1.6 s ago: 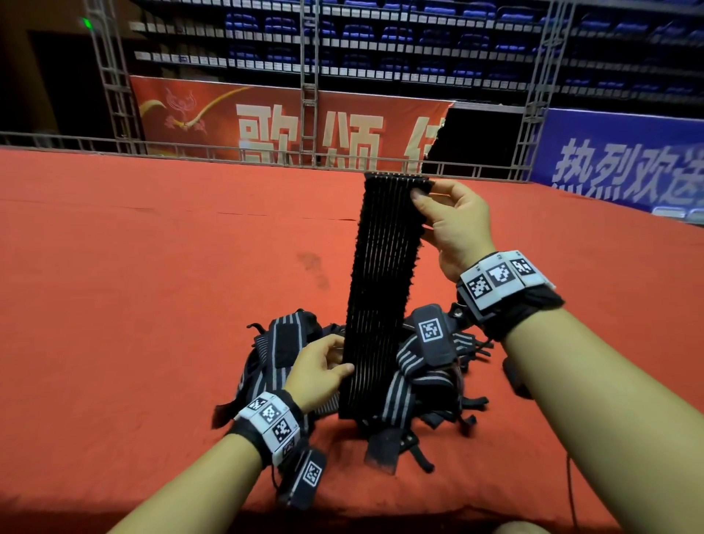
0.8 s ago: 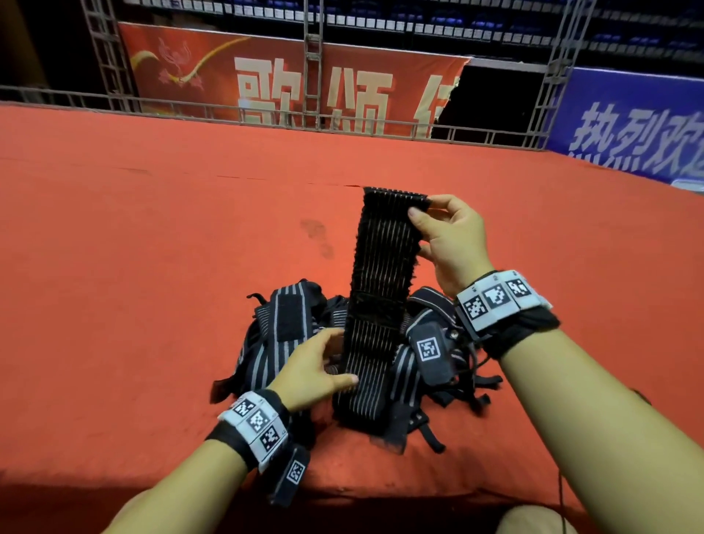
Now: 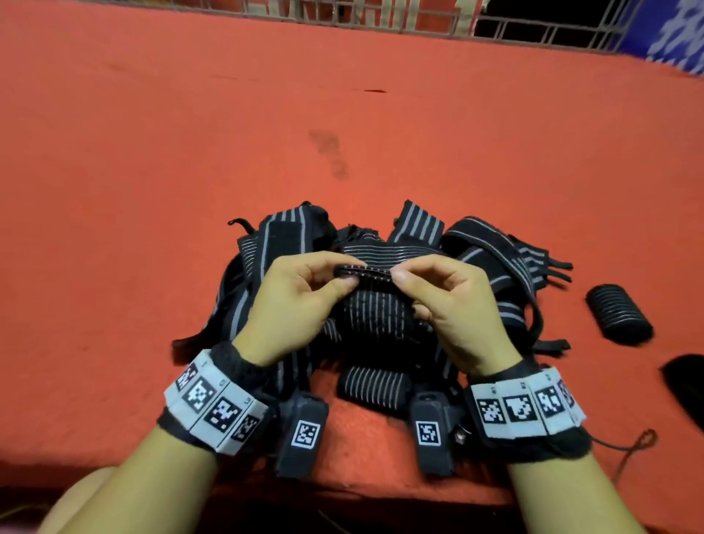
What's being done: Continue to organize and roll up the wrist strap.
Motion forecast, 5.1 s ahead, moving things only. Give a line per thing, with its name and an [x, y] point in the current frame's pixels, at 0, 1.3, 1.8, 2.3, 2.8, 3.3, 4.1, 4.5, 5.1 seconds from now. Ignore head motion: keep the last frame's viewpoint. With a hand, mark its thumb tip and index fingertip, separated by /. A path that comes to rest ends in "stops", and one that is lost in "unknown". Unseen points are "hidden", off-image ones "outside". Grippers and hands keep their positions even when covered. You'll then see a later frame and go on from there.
black thin-striped wrist strap: [376, 303] [381, 324] [383, 322] [377, 317] [374, 320] [382, 312] [382, 315] [375, 316] [374, 313]
left hand: [351, 279]/[364, 267] [365, 304]/[365, 284] [382, 290]/[379, 292] [369, 309]/[366, 285] [356, 291]/[361, 280] [365, 270]/[369, 286] [367, 271]/[374, 289] [357, 305]/[364, 281] [365, 283]/[367, 273]
right hand: [395, 273]/[395, 274] [396, 308]/[400, 289] [405, 314]/[401, 299] [397, 305]/[398, 285] [394, 325]/[394, 308] [404, 302]/[407, 280] [400, 311]/[406, 282] [395, 307]/[395, 274] [393, 321]/[395, 291]

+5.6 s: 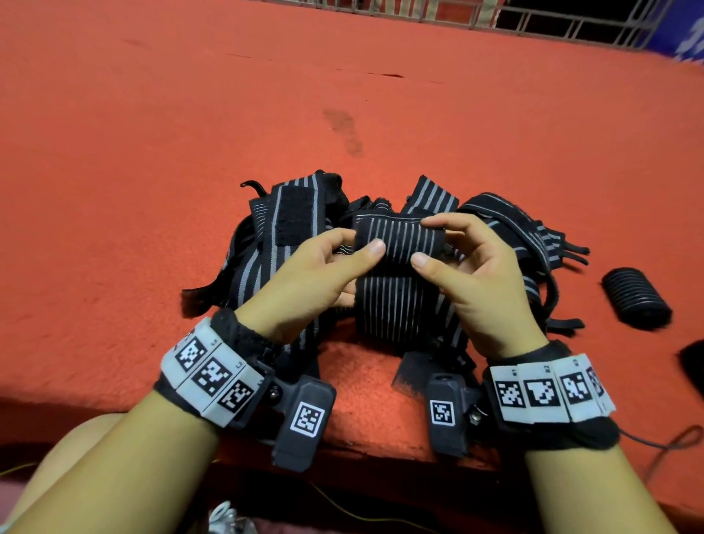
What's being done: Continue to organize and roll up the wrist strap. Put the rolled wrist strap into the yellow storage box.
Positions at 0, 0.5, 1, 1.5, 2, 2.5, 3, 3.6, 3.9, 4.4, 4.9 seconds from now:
black thin-striped wrist strap: [394, 259] [385, 259] [384, 266] [387, 266] [438, 230] [667, 242] outside [696, 300] [698, 302] [701, 307] [701, 307]
black thin-striped wrist strap: [393, 227] [393, 227] [393, 227] [393, 227] [393, 227] [393, 227] [393, 227] [393, 227] [393, 227] [393, 227] [429, 239]
left hand: [391, 242]/[386, 242] [369, 261]/[371, 230] [373, 253]/[375, 239] [382, 259]/[369, 254] [415, 241]/[423, 219] [613, 310]/[633, 245] [645, 342]/[643, 302] [635, 328]/[648, 295] [589, 304]/[612, 274] [480, 297]/[460, 264] [413, 268]/[425, 232]
right hand: [414, 260]/[424, 227] [405, 243]/[408, 233] [397, 287]/[401, 241] [404, 275]/[403, 230] [442, 240]/[451, 215] [637, 264]/[674, 225] [689, 297]/outside [693, 312]/[696, 288] [666, 287]/[666, 260] [476, 293]/[490, 257] [478, 301]/[477, 260]

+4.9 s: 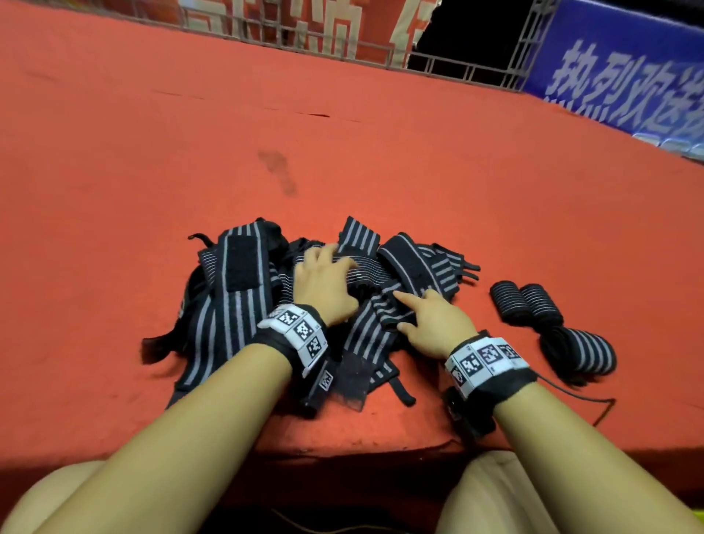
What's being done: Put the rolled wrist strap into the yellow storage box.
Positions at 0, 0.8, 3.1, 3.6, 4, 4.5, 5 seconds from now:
black thin-striped wrist strap: [357, 272] [311, 223] [240, 244] [345, 238] [351, 212] [315, 242] [352, 279]
left hand: [346, 299]/[353, 268] [252, 213]/[269, 200] [188, 188]/[193, 186] [300, 236]/[305, 254] [276, 235]/[275, 213] [340, 222]/[308, 165] [305, 249]/[303, 229]
right hand: [399, 320]/[396, 287] [394, 323]/[392, 282] [276, 319]/[285, 311] [376, 219]/[375, 191] [406, 198]/[419, 183] [323, 244]/[329, 193] [383, 249]/[381, 251]

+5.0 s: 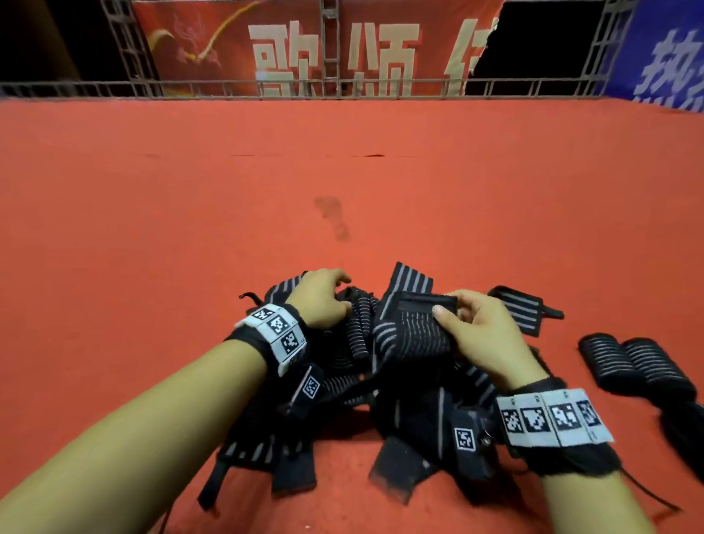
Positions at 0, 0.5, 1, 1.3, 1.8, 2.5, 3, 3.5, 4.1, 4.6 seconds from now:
black thin-striped wrist strap: [401, 334] [388, 349] [369, 328] [349, 318] [348, 370] [394, 330] [397, 333] [380, 332] [383, 354] [358, 361]
left hand: [350, 303]/[348, 281] [355, 300]/[350, 299] [313, 225]/[297, 235] [292, 265]/[266, 276] [333, 343]/[341, 332] [325, 355]/[326, 334] [319, 356]/[333, 316] [331, 324]/[324, 302] [316, 315]/[314, 290] [341, 332]/[338, 309]
right hand: [430, 307]/[429, 308] [439, 317]/[437, 321] [454, 292]/[447, 296] [420, 309]/[411, 313] [365, 348]/[361, 350] [470, 328]/[466, 319] [469, 316]/[472, 325] [456, 310]/[449, 310] [451, 293]/[455, 287] [384, 333]/[379, 324]

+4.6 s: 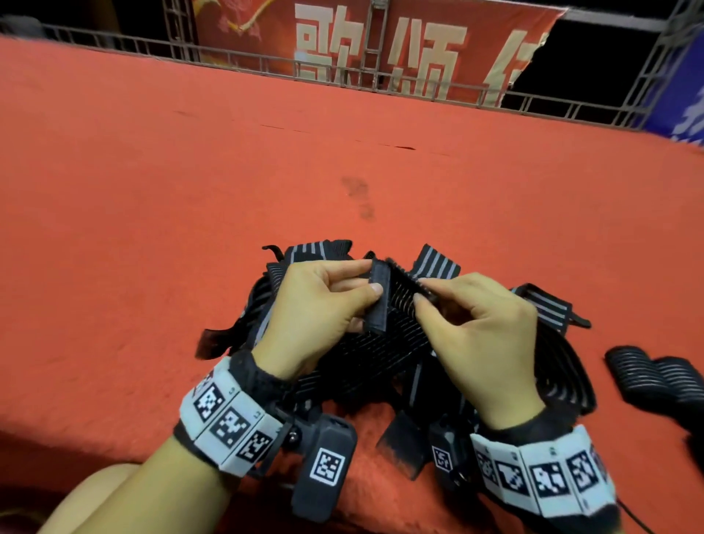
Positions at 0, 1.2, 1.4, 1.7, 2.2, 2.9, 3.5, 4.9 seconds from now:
black thin-striped wrist strap: [391, 319] [380, 308] [386, 298] [396, 319] [450, 263] [465, 126] [488, 72] [470, 228]
left hand: [377, 287]/[376, 264] [373, 295]/[379, 275] [384, 321]/[387, 273] [378, 322]/[399, 266] [419, 310]/[417, 294] [367, 213]/[373, 208] [385, 160]/[384, 178] [453, 128]/[459, 137]
right hand: [424, 294]/[421, 282] [388, 335]/[375, 309] [395, 322]/[379, 312] [406, 310]/[401, 279] [495, 240]/[493, 239] [589, 18]/[589, 7] outside [502, 163]/[506, 115]

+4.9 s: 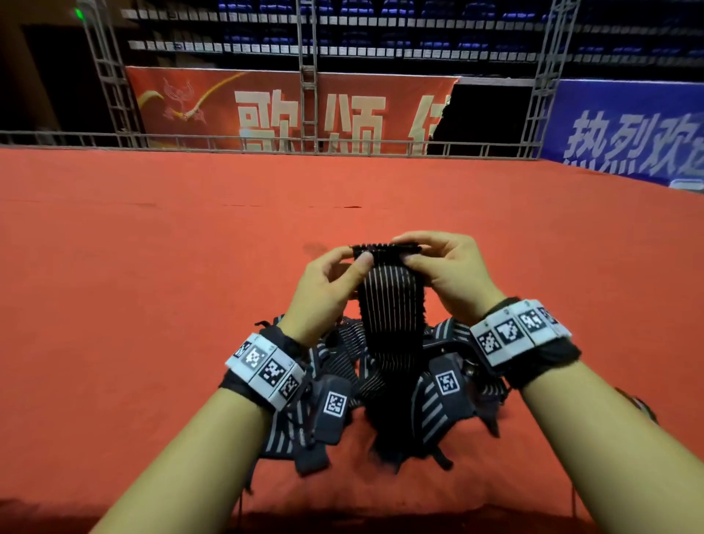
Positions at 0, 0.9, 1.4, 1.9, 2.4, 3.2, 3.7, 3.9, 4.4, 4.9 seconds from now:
black thin-striped wrist strap: [391, 303] [383, 378] [387, 391] [392, 387] [396, 384] [399, 381] [393, 381] [394, 382] [395, 382] [400, 380]
left hand: [370, 257]/[375, 256] [375, 349]/[377, 343] [376, 361]/[381, 363] [381, 378]/[381, 359] [380, 371]/[387, 349] [388, 370]/[389, 350] [379, 364]/[382, 344] [379, 373]/[382, 345] [381, 354]/[384, 349] [386, 378]/[381, 342]
right hand: [402, 263]/[394, 246] [397, 362]/[392, 348] [400, 380]/[396, 361] [407, 383]/[407, 365] [413, 375]/[413, 350] [417, 369]/[415, 348] [413, 391]/[413, 363] [419, 370]/[417, 342] [413, 382]/[416, 369] [417, 364]/[415, 349]

